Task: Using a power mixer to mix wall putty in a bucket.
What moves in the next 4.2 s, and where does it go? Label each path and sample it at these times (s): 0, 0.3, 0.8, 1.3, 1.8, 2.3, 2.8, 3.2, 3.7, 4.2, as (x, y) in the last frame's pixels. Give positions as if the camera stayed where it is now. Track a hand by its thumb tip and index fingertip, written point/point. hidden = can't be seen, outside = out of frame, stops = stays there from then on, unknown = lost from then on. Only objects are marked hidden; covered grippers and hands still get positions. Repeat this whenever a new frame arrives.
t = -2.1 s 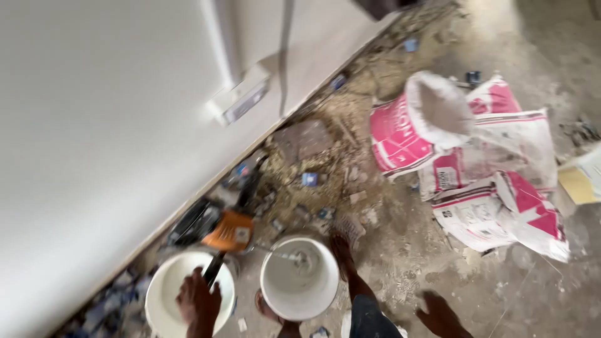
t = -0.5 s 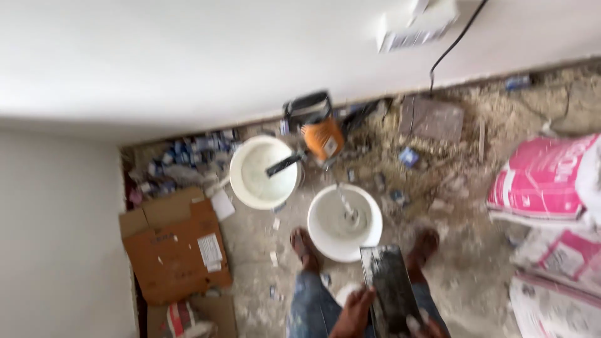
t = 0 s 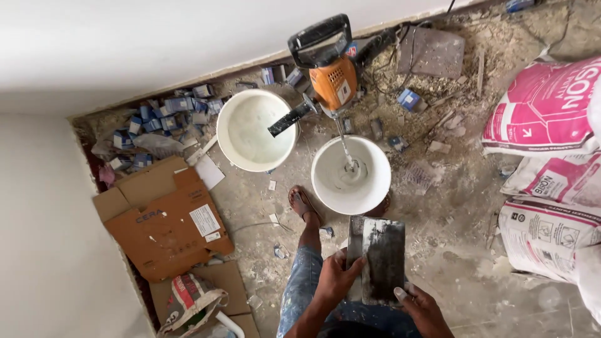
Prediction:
dark steel putty blade: (383, 260) (397, 250) (396, 220) (340, 189) (319, 172) (309, 170) (328, 185) (359, 212) (367, 170) (358, 150)
grey steel putty blade: (356, 253) (372, 252) (324, 239) (329, 197) (312, 183) (314, 172) (277, 179) (275, 200) (296, 245) (301, 257)
left hand: (363, 259)/(363, 256) (374, 255)/(375, 253) (321, 238)/(320, 232) (319, 211)/(328, 195) (304, 194)/(310, 177) (303, 181)/(305, 166) (276, 181)/(277, 179) (271, 200)/(271, 200) (289, 251)/(281, 244) (284, 195)/(277, 191)
right hand: (401, 287)/(400, 283) (408, 259)/(409, 254) (400, 227)/(402, 219) (345, 209)/(350, 197) (323, 193)/(330, 178) (317, 193)/(325, 179) (328, 194)/(334, 182) (361, 219)/(367, 207) (372, 178)/(372, 159) (362, 156)/(361, 148)

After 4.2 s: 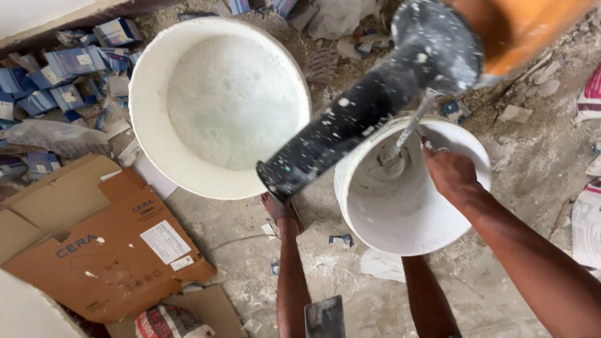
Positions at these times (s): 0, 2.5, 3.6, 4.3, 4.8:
dark steel putty blade: (424, 146) (354, 210) (329, 199) (317, 163) (329, 147)
grey steel putty blade: (325, 319) (343, 204) (389, 118) (353, 115) (369, 113)
left hand: (286, 213)/(274, 207) (329, 244)/(326, 232) (379, 141)/(380, 131) (345, 137)/(334, 119) (362, 135)/(355, 118)
right hand: (435, 158)/(428, 141) (356, 211)/(359, 208) (330, 200)/(332, 200) (321, 163)/(318, 163) (335, 158)/(334, 154)

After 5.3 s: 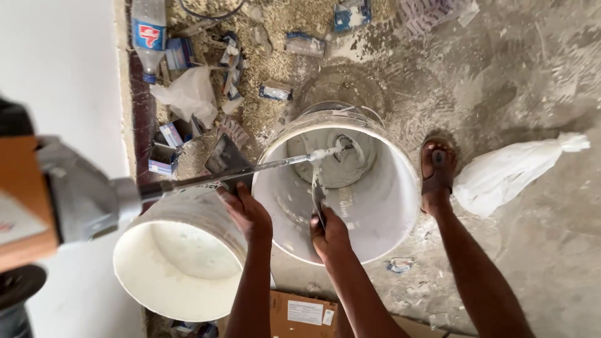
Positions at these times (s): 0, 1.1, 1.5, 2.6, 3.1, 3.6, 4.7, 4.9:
dark steel putty blade: (318, 197) (363, 249) (388, 258) (434, 289) (426, 256) (363, 258) (470, 207) (456, 211)
grey steel putty blade: (229, 164) (353, 283) (369, 210) (319, 228) (328, 319) outside (317, 289) (322, 301)
left hand: (237, 183)/(224, 176) (330, 320)/(338, 289) (339, 245)/(354, 220) (313, 264)/(311, 243) (325, 311)/(348, 293) outside/(413, 333) (295, 297)/(291, 279) (296, 298)/(297, 281)
right hand: (327, 208)/(323, 210) (391, 258)/(387, 222) (412, 270)/(411, 233) (465, 312)/(470, 256) (452, 281)/(446, 236) (387, 287)/(390, 238) (474, 268)/(475, 218) (451, 282)/(456, 229)

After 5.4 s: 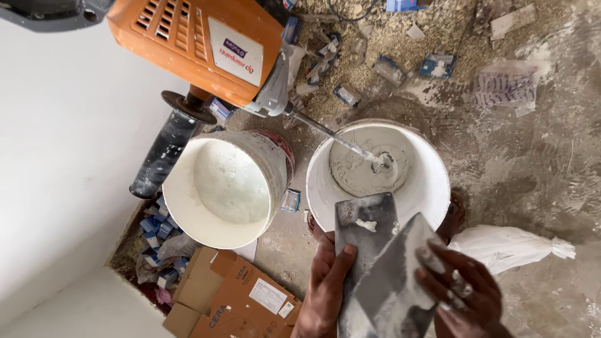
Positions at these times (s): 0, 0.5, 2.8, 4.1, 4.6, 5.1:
orange power mixer: (202, 45) (202, 45) (202, 45) (219, 53) (200, 335) (172, 332)
dark steel putty blade: (399, 286) (410, 302) (350, 212) hidden (516, 203) (423, 198)
grey steel putty blade: (364, 239) (346, 250) hidden outside outside outside
left hand: (350, 245)/(356, 224) (335, 258)/(323, 220) unknown
right hand: (421, 280)/(419, 268) (467, 292)/(452, 270) (356, 213)/(357, 215) unknown

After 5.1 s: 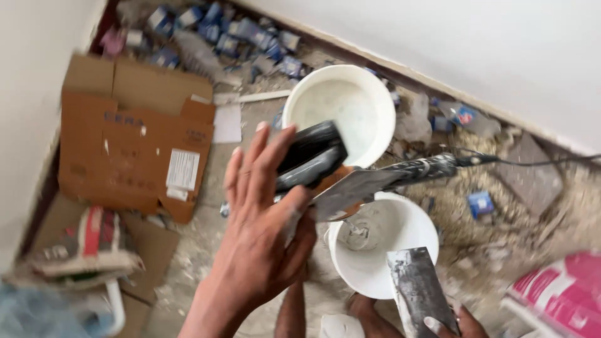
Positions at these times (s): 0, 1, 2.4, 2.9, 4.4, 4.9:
orange power mixer: (338, 188) (416, 145) stops
dark steel putty blade: (420, 291) hidden (388, 206) (395, 223) (371, 256) (370, 258)
grey steel putty blade: (349, 192) (367, 328) (355, 324) (354, 323) (350, 311) (365, 312)
left hand: (310, 218)/(311, 199) (356, 336)/(351, 326) (344, 330)/(340, 319) (342, 328)/(338, 317) (333, 314)/(332, 303) (349, 309)/(351, 299)
right hand: (432, 314)/(440, 291) (377, 210)/(379, 202) (394, 209)/(392, 204) (393, 223)/(397, 218) (374, 257)/(374, 256) (372, 259)/(372, 258)

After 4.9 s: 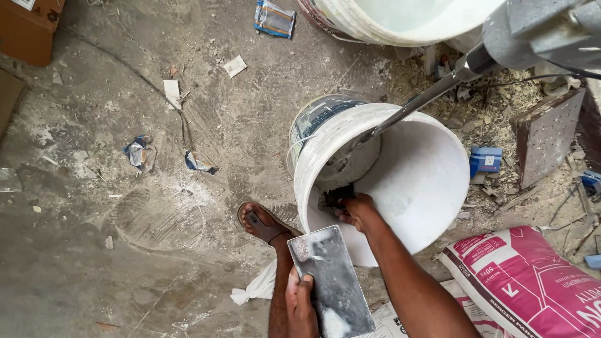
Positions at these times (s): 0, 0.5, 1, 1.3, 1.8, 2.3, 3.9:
dark steel putty blade: (338, 197) (339, 199) (322, 200) (321, 202) (425, 251) (462, 293) hidden
grey steel putty blade: (331, 282) (331, 284) (315, 291) (272, 320) outside (536, 329) hidden
left hand: (307, 275)/(312, 257) (309, 277)/(312, 258) (293, 287)/(294, 265) (244, 330)/(243, 299) outside outside/(522, 336) unknown
right hand: (341, 200)/(341, 198) (344, 203)/(345, 200) (331, 206)/(330, 207) (335, 211)/(330, 210) (442, 289)/(442, 243) outside/(469, 298) unknown

